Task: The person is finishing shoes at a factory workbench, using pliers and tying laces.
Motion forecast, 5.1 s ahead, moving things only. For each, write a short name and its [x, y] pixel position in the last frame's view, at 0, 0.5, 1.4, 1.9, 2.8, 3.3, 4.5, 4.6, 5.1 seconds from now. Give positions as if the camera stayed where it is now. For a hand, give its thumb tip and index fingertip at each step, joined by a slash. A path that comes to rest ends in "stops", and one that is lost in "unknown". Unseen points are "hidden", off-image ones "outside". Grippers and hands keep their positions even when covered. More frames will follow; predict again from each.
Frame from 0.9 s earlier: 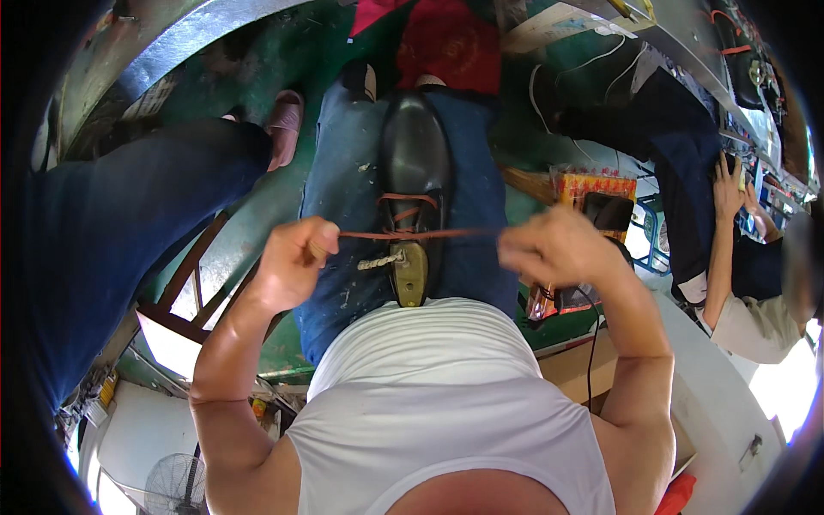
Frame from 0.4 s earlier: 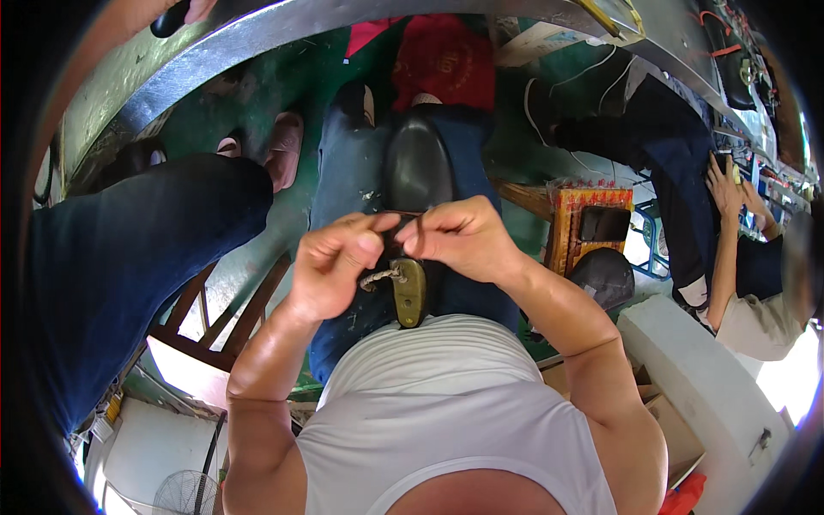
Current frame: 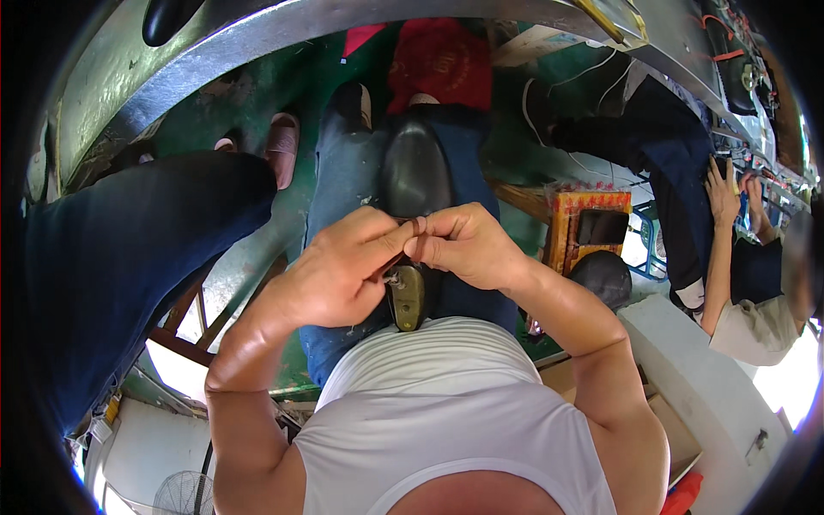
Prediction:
black leather shoe on a last with orange laces: [415, 206] [416, 219] [471, 253] hidden hidden hidden hidden hidden hidden
black leather shoe with white edging and pink insole: [170, 18] [170, 18] [170, 18] [170, 18] outside [350, 121] [407, 215] [405, 217] [420, 221]
left hand: [391, 261]/[418, 232] [384, 245]/[381, 239] [478, 265]/[441, 190] unknown
right hand: [408, 245]/[400, 249] [437, 248]/[440, 245] [462, 308]/[478, 239] [764, 133]/[705, 39] outside [459, 211]/[435, 100] [434, 248]/[437, 251] [432, 251]/[444, 241] [432, 281]/[440, 265]

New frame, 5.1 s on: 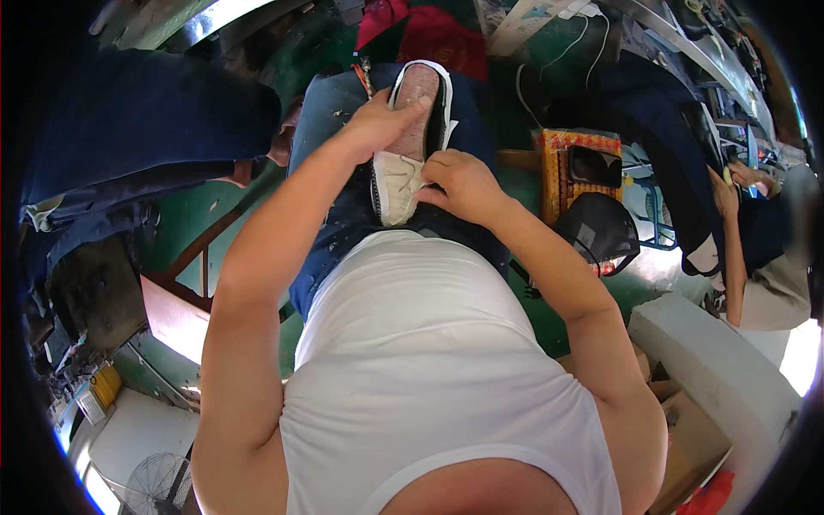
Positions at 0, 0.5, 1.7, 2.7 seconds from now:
black leather shoe with white edging and pink insole: [409, 142] [400, 147] [378, 150] [397, 153]
metal pliers with yellow handles: hidden hidden outside [434, 118]
left hand: [422, 104]/[394, 93] [411, 104]/[397, 107] [346, 116]/[332, 71] [385, 81]/[392, 62]
right hand: [421, 198]/[428, 180] [430, 205]/[439, 195] outside [432, 142]/[435, 149]

